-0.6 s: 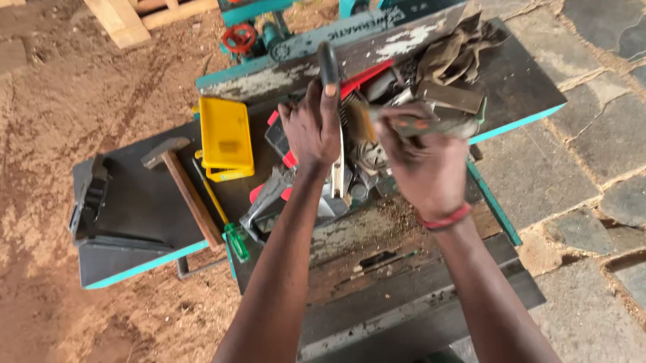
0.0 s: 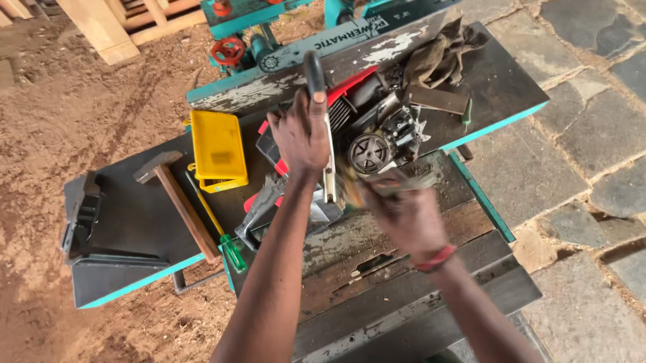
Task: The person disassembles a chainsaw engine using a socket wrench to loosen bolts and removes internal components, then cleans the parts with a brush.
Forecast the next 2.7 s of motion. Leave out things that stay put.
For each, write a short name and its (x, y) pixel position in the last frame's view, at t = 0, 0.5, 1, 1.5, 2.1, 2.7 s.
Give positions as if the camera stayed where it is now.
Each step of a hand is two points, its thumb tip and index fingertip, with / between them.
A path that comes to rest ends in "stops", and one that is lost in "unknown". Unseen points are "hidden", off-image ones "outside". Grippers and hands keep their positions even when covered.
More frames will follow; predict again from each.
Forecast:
wooden-handled paintbrush: (387, 186) (406, 171) (380, 112) (400, 101) (423, 156) (468, 172)
left hand: (318, 90)/(314, 104) (310, 94)/(309, 100) (313, 95)/(318, 96) (324, 91)/(320, 97) (333, 97)/(322, 99) (331, 98)/(321, 96)
right hand: (367, 182)/(368, 175) (384, 175)/(384, 172) (366, 114)/(367, 104) (391, 110)/(390, 95) (410, 151)/(415, 161) (444, 177)/(443, 171)

